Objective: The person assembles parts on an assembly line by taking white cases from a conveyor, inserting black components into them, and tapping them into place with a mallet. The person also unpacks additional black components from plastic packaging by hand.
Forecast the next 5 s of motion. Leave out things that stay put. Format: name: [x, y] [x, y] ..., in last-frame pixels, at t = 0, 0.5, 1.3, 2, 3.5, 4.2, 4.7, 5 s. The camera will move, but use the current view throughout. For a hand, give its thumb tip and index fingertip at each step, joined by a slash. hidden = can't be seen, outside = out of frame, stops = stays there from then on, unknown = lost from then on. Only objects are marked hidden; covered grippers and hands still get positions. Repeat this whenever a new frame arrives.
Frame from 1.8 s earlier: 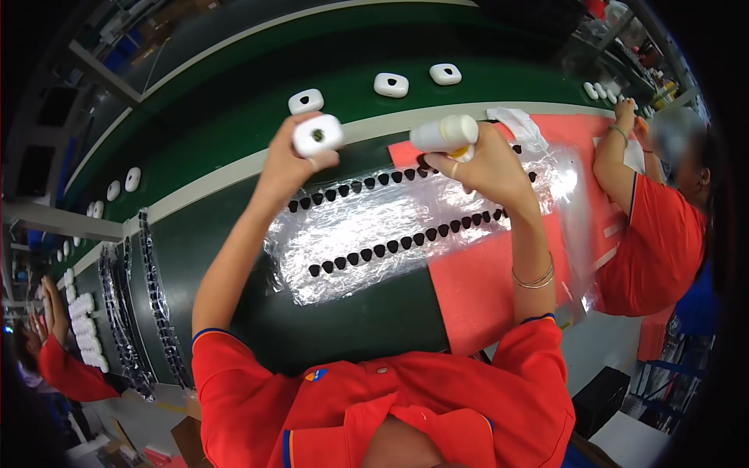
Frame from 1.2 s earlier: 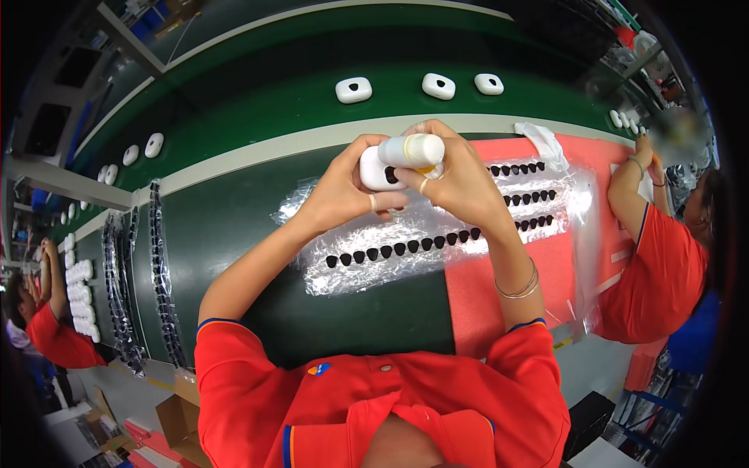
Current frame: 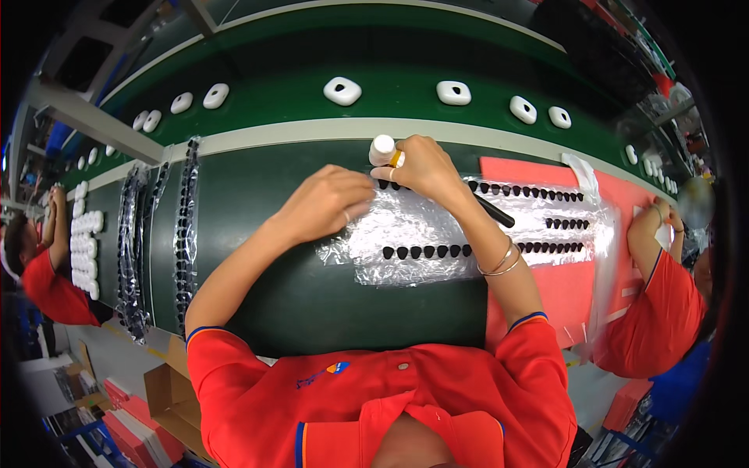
white-headed mallet with black handle: [392, 156] [423, 145] [427, 137] [403, 147] [420, 156] [421, 141] [418, 133] [407, 146]
white rounded case: [217, 96] [217, 96] [390, 147] [375, 145] [424, 86] stops
white rounded case: [181, 103] [181, 103] [181, 103] [181, 103] [238, 81] [409, 133] [408, 117] [393, 125]
small black insert: hidden hidden [395, 154] hidden [425, 83] stops
small black insert: hidden hidden hidden hidden [401, 164] [403, 150] [390, 143] [394, 128]
left hand: [363, 203]/[370, 189] [315, 129]/[307, 112] [404, 174]/[397, 131] [396, 165]/[391, 131] [251, 87]/[221, 74] [406, 179]/[401, 132] [399, 163]/[393, 127] [394, 163]/[389, 133]
right hand: [383, 176]/[395, 161] [406, 170]/[409, 158] [406, 151]/[413, 126] [389, 159]/[393, 130] [414, 174]/[407, 156] [412, 152]/[413, 134] [403, 143]/[418, 107] [391, 158]/[398, 131]

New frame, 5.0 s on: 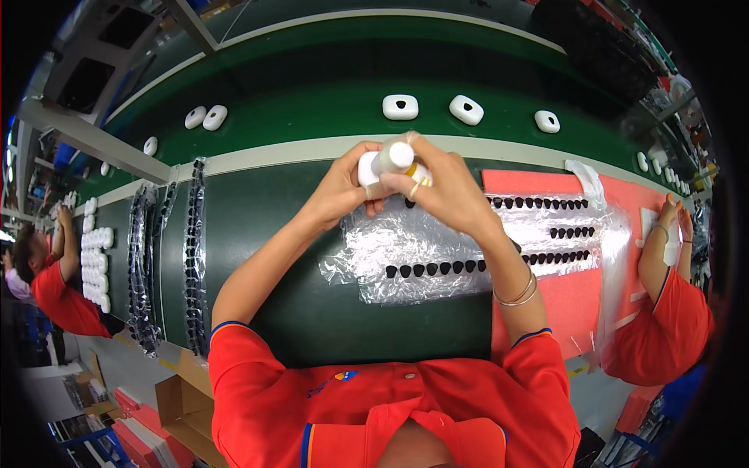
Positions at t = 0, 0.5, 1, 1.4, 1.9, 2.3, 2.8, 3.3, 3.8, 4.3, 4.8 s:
white-headed mallet with black handle: [406, 165] [417, 182] [426, 170] [433, 151] [426, 156] [420, 154] [429, 179] [430, 168] [438, 153] [425, 163] [424, 154]
white rounded case: [371, 170] [331, 109] [378, 108] stops
white rounded case: [215, 117] [215, 117] [245, 109] [385, 169] [389, 169] [374, 154] [331, 110] stops
white rounded case: [195, 117] [195, 117] [195, 117] [195, 117] [195, 117] [195, 117] [195, 117] [238, 99] [385, 163] [396, 174] [377, 155]
small black insert: [387, 154] [392, 128] [398, 101] stops
small black insert: hidden hidden [413, 192] [401, 169] [397, 172] [380, 158] [328, 106] stops
small black insert: hidden hidden hidden hidden hidden hidden hidden [419, 190] [411, 185] [402, 179] [384, 158]
left hand: [395, 182]/[390, 151] [340, 107]/[320, 92] [258, 116]/[236, 103] [395, 192]/[392, 144] [410, 186]/[404, 147] [394, 170]/[386, 137] [309, 100]/[286, 87] [263, 103]/[232, 89] [400, 184]/[393, 132] [414, 196]/[409, 156] [396, 169]/[390, 142]
right hand: [391, 178]/[397, 150] [413, 202]/[422, 192] [420, 191]/[419, 179] [410, 169]/[414, 151] [411, 163]/[425, 129] [404, 177]/[409, 145] [426, 203]/[439, 193] [426, 188]/[426, 176] [419, 171]/[422, 152] [412, 177]/[417, 150] [406, 173]/[412, 142]

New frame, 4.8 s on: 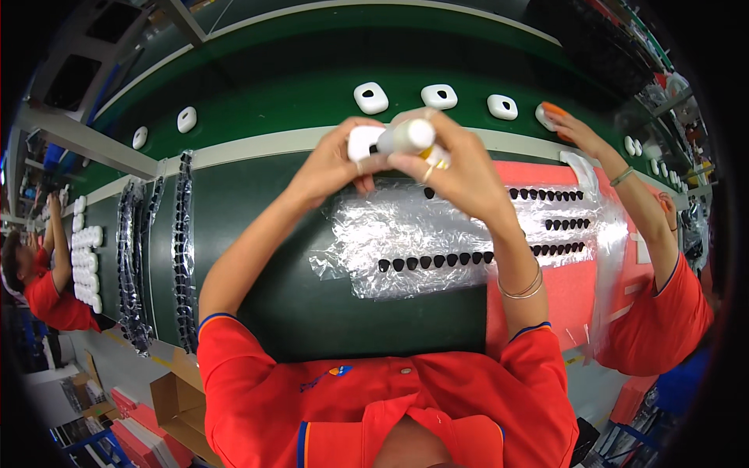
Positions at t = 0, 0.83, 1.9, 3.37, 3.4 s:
white-headed mallet with black handle: [417, 144] [447, 168] [449, 162] [451, 171] [446, 171]
white rounded case: [367, 145] [433, 97] stops
white rounded case: [187, 119] [187, 119] [436, 169] [347, 95] [347, 95]
small black insert: [374, 149] [436, 95] stops
small black insert: hidden [432, 187] [427, 177] [347, 92] [347, 92]
left hand: [387, 159]/[381, 132] [217, 107]/[182, 112] [434, 196]/[431, 156] [378, 146]/[380, 130] [385, 165]/[388, 152]
right hand: [398, 163]/[404, 131] [440, 186]/[440, 169] [437, 175]/[437, 149] [440, 188]/[456, 175] [434, 189]/[451, 176]

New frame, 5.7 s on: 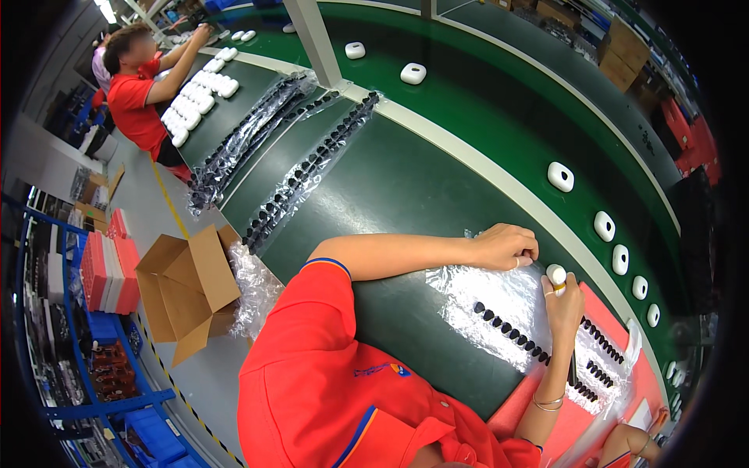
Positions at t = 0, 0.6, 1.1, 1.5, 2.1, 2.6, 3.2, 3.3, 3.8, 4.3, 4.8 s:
white-headed mallet with black handle: [558, 283] [568, 286] [575, 288] [565, 278] [605, 289] [590, 291] [607, 294] [601, 296] [573, 291] [571, 287] [600, 292]
white rounded case: [413, 74] [413, 74] [413, 74] [458, 91] [616, 293] [621, 300] [615, 259] [600, 220] [619, 236] stops
white rounded case: [355, 50] [355, 50] [355, 50] [355, 50] [355, 50] [355, 50] [355, 50] [355, 50] [355, 50] [483, 98] [621, 309]
small black insert: hidden hidden hidden [525, 282] [558, 273] [546, 278] [545, 225] [544, 188] [547, 175] stops
small black insert: hidden hidden hidden hidden hidden hidden hidden hidden [578, 296] [584, 296] [609, 302]

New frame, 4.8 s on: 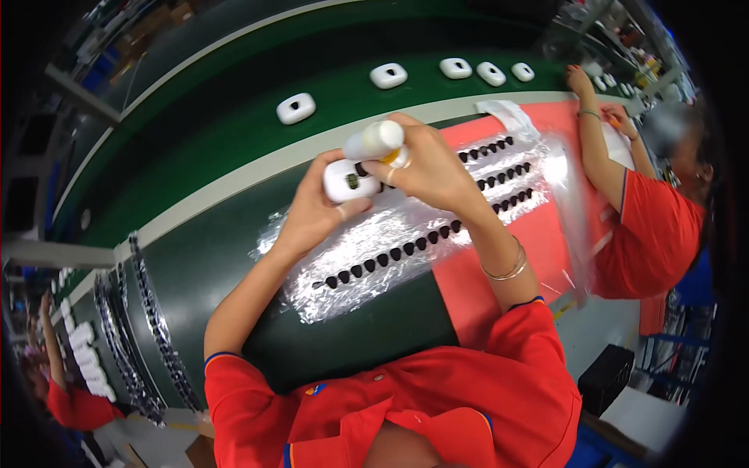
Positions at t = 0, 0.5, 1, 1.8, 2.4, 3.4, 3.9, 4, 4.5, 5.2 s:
white-headed mallet with black handle: [384, 147] [372, 168] [359, 176] [399, 158] [359, 189] [369, 185] [368, 185] [365, 187] [371, 185] [371, 184]
white rounded case: [350, 180] [319, 191] [311, 183] [183, 180] stops
small black insert: [362, 170] [341, 191] [278, 185] [178, 180] stops
left hand: [366, 199]/[349, 152] [367, 201]/[358, 164] [346, 188]/[339, 160] [240, 158]/[218, 141] [185, 196]/[175, 192] outside outside outside outside outside
right hand: [368, 168]/[369, 141] [363, 183]/[363, 152] [350, 195]/[350, 165] [395, 173]/[391, 163] [365, 207]/[367, 205] [373, 203]/[373, 202] stops

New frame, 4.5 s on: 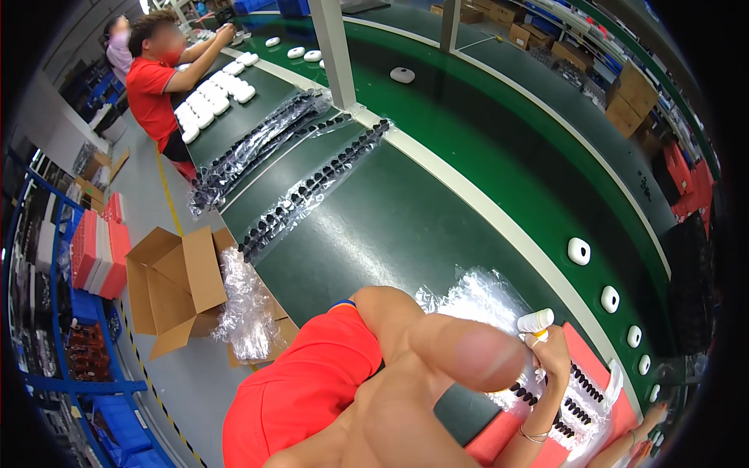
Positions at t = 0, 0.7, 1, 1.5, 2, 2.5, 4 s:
left hand: [271, 432]/outside outside [266, 467]/outside [259, 457]/outside [250, 443]/outside [247, 358]/[549, 384] [488, 127]/[470, 91]

